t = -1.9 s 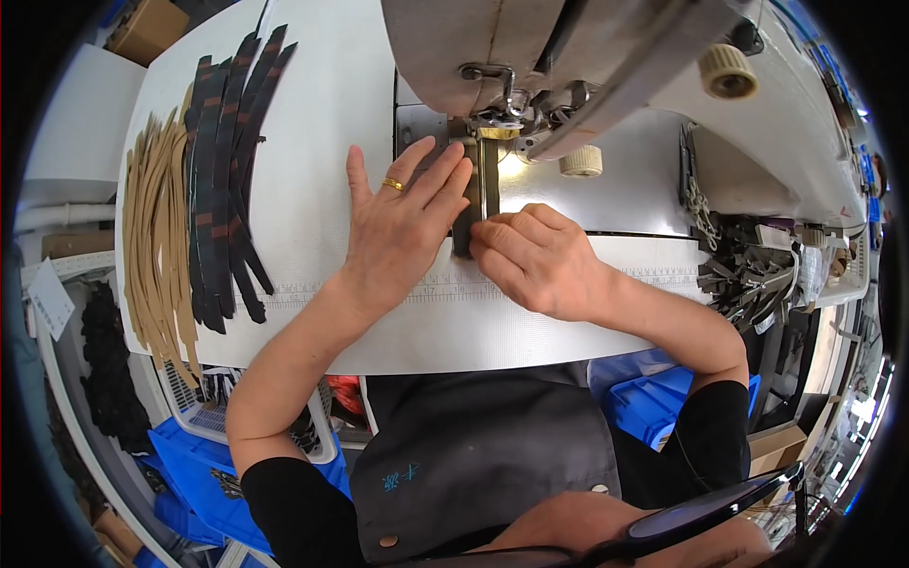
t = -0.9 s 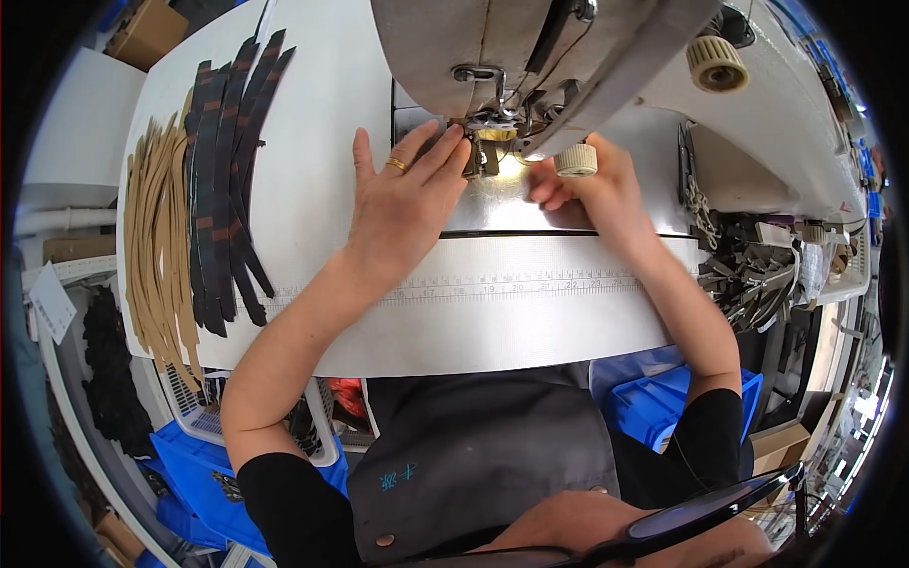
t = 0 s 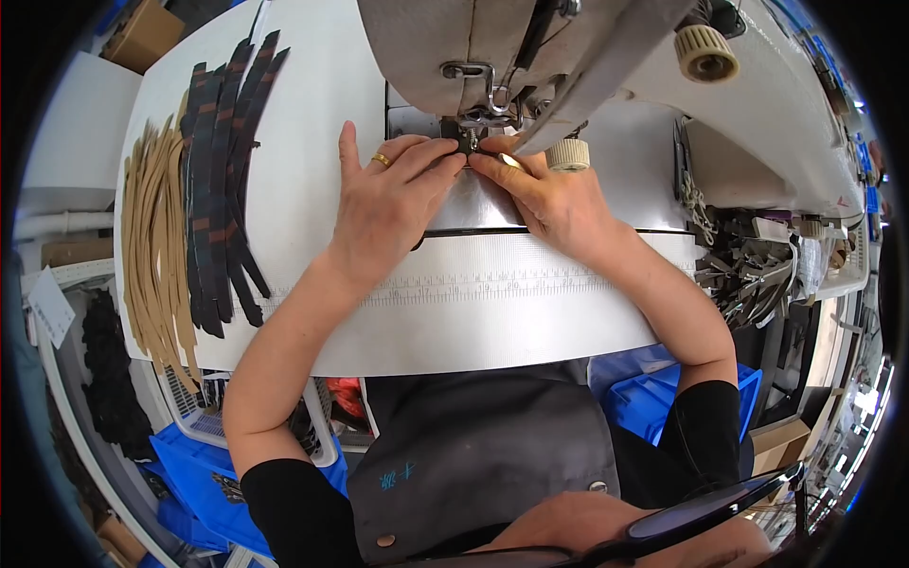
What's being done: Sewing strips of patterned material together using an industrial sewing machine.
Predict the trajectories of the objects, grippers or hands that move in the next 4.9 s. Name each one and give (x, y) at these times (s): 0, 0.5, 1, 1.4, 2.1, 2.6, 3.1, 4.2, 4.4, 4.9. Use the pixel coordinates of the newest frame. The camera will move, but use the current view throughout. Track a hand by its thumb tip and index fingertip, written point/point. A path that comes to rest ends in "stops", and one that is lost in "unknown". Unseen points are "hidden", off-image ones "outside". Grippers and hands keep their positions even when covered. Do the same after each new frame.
olive zipper with plaid fabric edging: (467, 142) (414, 200) (360, 267) (322, 320) (469, 302) (500, 306) (520, 297) (504, 262) stops
tan fabric strip: hidden hidden hidden hidden (146, 279) (400, 390) (451, 399) (460, 298) stops
left hand: (444, 181)/(456, 161) (414, 161)/(433, 140) outside (343, 326)/(367, 294) (148, 205)/(148, 206) (418, 309)/(416, 301) (437, 331)/(449, 287) (448, 204)/(454, 176) (445, 201)/(450, 174) (448, 199)/(459, 173)
right hand: (502, 186)/(477, 159) (528, 188)/(519, 166) (541, 187)/(536, 171) (442, 288)/(396, 239) (535, 240)/(475, 198) (537, 244)/(495, 204) (549, 248)/(517, 207) (534, 204)/(498, 179) (530, 205)/(492, 178) (526, 203)/(491, 178)

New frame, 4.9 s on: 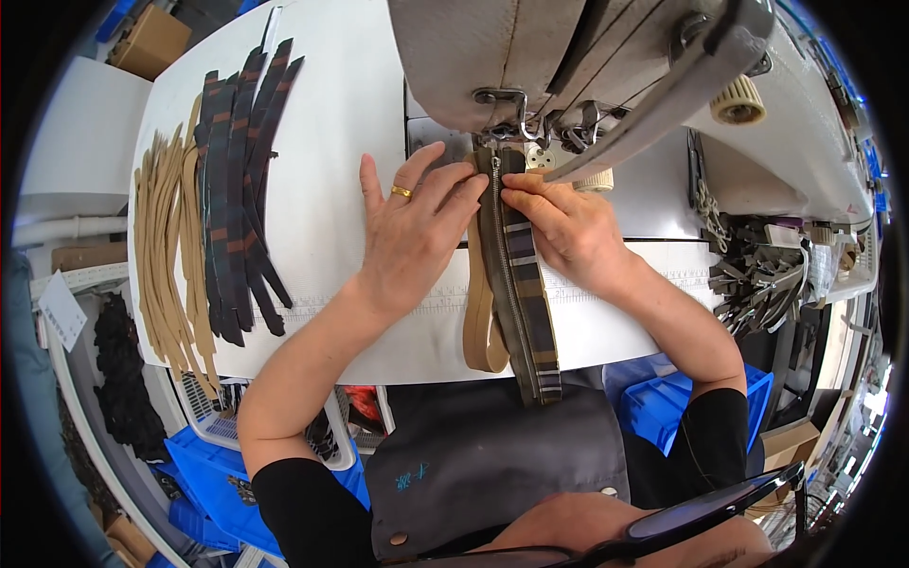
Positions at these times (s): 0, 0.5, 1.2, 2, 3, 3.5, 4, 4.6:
olive zipper with plaid fabric edging: (517, 270) (515, 280) (503, 286) (501, 299) (501, 283) stops
tan fabric strip: (480, 305) (462, 319) (464, 324) (464, 324) (473, 290) (475, 289) (480, 313) (483, 322)
dark patterned fabric strip: hidden hidden (236, 187) (454, 303) (445, 297) (445, 296) (459, 290) (462, 288)
left hand: (467, 209)/(477, 184) (472, 204)/(479, 181) (252, 111)/(237, 112) (447, 226)/(474, 193) (458, 203)/(470, 177) (451, 202)/(464, 176) (463, 200)/(473, 183) (462, 198)/(479, 179)
right hand: (543, 213)/(509, 189) (511, 221)/(500, 186) (509, 218)/(502, 186) (502, 223)/(499, 190) (502, 229)/(499, 192) stops

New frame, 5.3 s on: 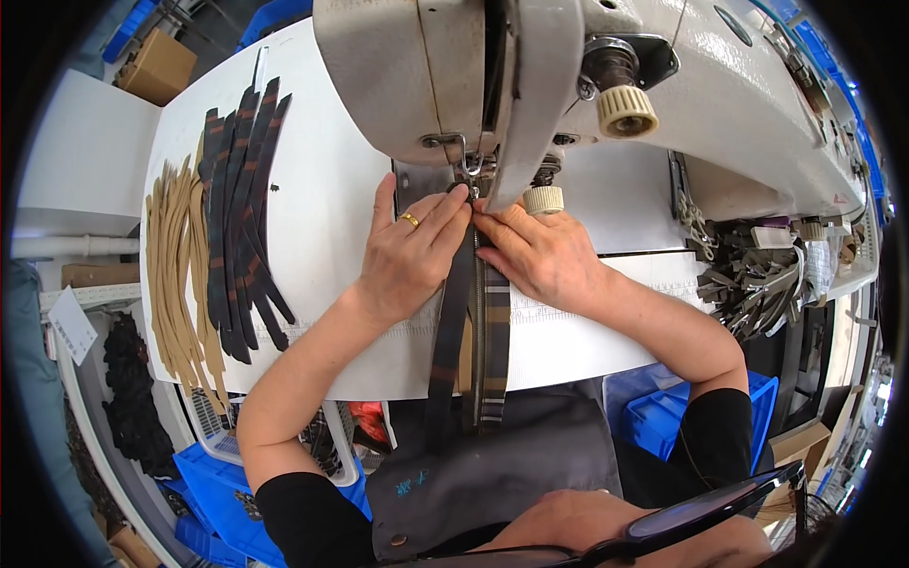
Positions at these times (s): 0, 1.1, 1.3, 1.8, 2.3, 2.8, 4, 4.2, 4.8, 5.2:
olive zipper with plaid fabric edging: (489, 305) (490, 304) (492, 301) (495, 302) (495, 302) (496, 290) (498, 285) (531, 304) (580, 307) (508, 285)
tan fabric strip: (464, 344) (442, 335) (443, 335) (447, 338) (445, 338) (449, 325) (454, 313) (454, 313) (495, 339) (455, 326)
dark patterned fabric strip: (452, 312) (459, 312) (461, 309) (464, 309) (465, 308) (466, 299) (405, 317) (363, 305) (464, 305) (469, 293)
left hand: (451, 229)/(461, 208) (456, 236)/(467, 203) (459, 230)/(467, 198) (461, 228)/(470, 196) (461, 241)/(471, 213) (464, 223)/(471, 192) (423, 308)/(439, 286) (404, 292)/(418, 262) (487, 403)/(502, 375) (465, 396)/(474, 372)
right hand: (489, 255)/(486, 221) (490, 246)/(495, 214) (491, 238)/(497, 210) (490, 233)/(497, 204) (491, 231)/(490, 197) (500, 210)/(491, 180) (523, 393)/(492, 371) (568, 342)/(548, 332) (610, 319)/(601, 299) (532, 377)/(521, 373)

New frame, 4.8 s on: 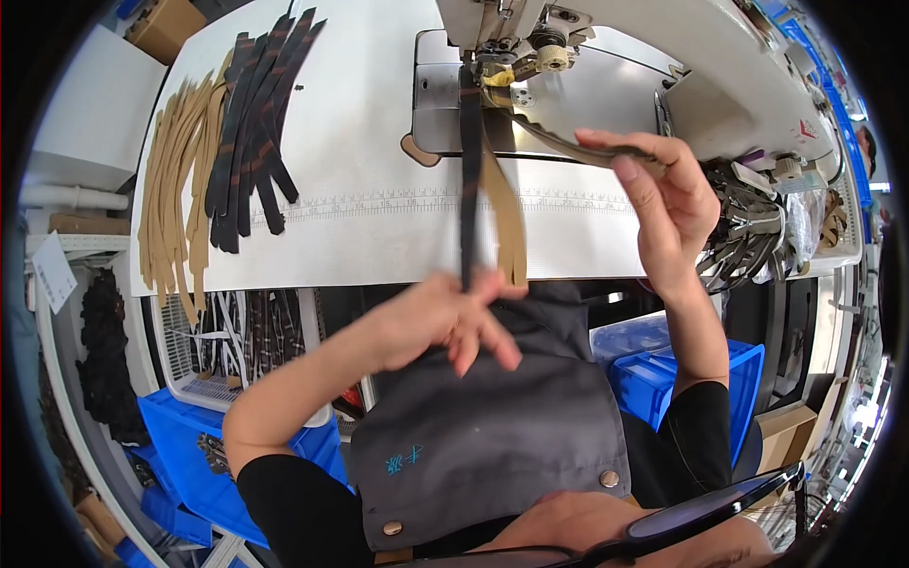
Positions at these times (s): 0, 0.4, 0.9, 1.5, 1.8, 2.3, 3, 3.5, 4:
olive zipper with plaid fabric edging: (585, 152) (510, 179) (511, 182) (507, 182) (498, 183) stops
tan fabric strip: (503, 199) (461, 198) (463, 198) (470, 201) (469, 205) hidden hidden hidden hidden
dark patterned fabric strip: (470, 185) (472, 184) (474, 182) (452, 180) (456, 182) (472, 181) stops
left hand: (490, 275)/(500, 274) (459, 299)/(474, 259) (470, 290)/(477, 260) (448, 279)/(468, 252) (432, 288)/(455, 261) (461, 279)/(472, 263) (460, 292)/(469, 286) (460, 284)/(467, 278) (459, 289)/(471, 275)
right hand: (613, 166)/(604, 143) (530, 280)/(521, 267) (515, 290)/(494, 261) (505, 295)/(501, 279) (492, 296)/(487, 283) (493, 299)/(485, 283) (508, 289)/(494, 273) (499, 297)/(489, 286) (500, 301)/(489, 286)

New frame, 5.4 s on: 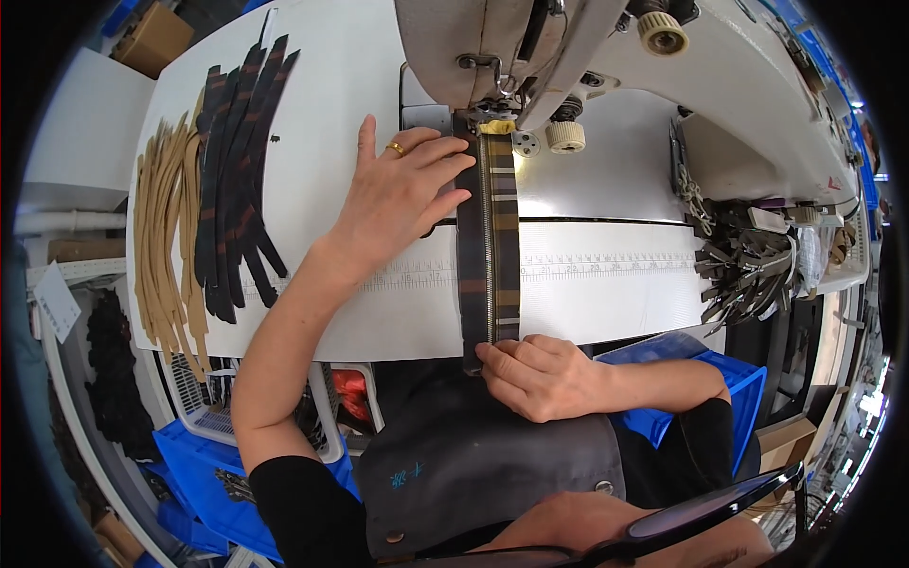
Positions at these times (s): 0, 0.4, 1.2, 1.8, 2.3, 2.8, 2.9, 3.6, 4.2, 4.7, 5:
olive zipper with plaid fabric edging: (498, 239) (497, 207) (490, 153) (478, 133) (478, 134) (480, 138) (478, 139) (477, 130) (399, 81) (340, 52) (388, 17)
dark patterned fabric strip: (470, 244) (472, 231) (469, 183) (467, 147) (465, 144) (467, 145) (459, 133) hidden hidden (348, 66) (387, 30)
left hand: (458, 198)/(465, 161) (463, 202)/(466, 159) (462, 197)/(465, 150) (451, 171)/(455, 146) (437, 175)/(462, 163) (436, 169)/(460, 153) (434, 172)/(459, 155) (437, 157)/(455, 137) (400, 33)/(408, 34) (314, 46)/(331, 43) (367, 0)/(371, 7)
right hand: (501, 376)/(496, 365) (505, 353)/(497, 337) (501, 266)/(495, 252) (493, 200)/(486, 187) (509, 185)/(495, 168) (513, 188)/(488, 165) (511, 189)/(486, 166) (500, 171)/(498, 158) (527, 182)/(528, 172) (536, 186)/(532, 175) (533, 177)/(528, 169)

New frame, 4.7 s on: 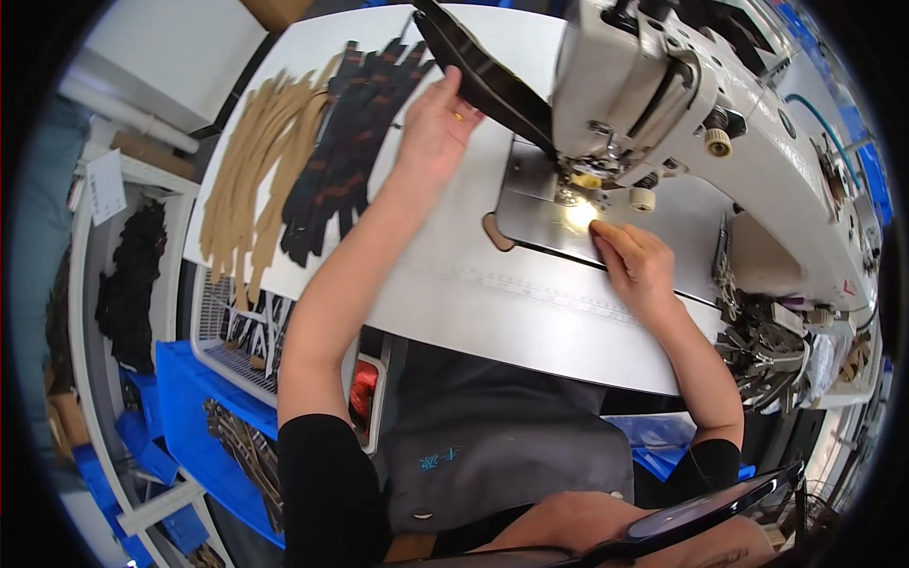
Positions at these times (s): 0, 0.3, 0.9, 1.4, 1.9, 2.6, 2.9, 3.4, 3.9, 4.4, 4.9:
olive zipper with plaid fabric edging: (486, 78) (518, 60) (251, 326) (262, 434) (307, 446) (206, 475) (206, 475) (206, 475) (206, 475) hidden hidden
tan fabric strip: hidden hidden (295, 267) (321, 372) (368, 384) hidden hidden hidden hidden hidden hidden
dark patterned fabric strip: (476, 89) (509, 69) hidden hidden hidden hidden hidden hidden hidden hidden hidden
brown plaid fabric strip: hidden hidden hidden hidden hidden hidden (278, 312) (185, 312) (236, 311) (289, 265) (441, 225)
tan fabric strip: hidden hidden hidden hidden hidden hidden hidden (276, 230) (278, 223) (413, 208) (522, 264)
left hand: (453, 62)/(467, 65) (499, 37)/(501, 44) (298, 230)/(344, 214) (329, 352)/(367, 354) (356, 384)/(396, 397) (292, 307)/(284, 305) (278, 307)/(276, 322) (195, 355)/(207, 351) (233, 327)/(243, 321) (286, 297)/(292, 284) (459, 252)/(464, 204)
right hand: (599, 238)/(599, 227) (599, 230)/(596, 221) (616, 215)/(614, 198) (590, 196)/(580, 195) (414, 239)/(419, 249) (432, 236)/(438, 242) (311, 227)/(305, 224) (283, 200)/(282, 197) (278, 205)/(280, 202) (457, 279)/(438, 269) (518, 367)/(519, 360)

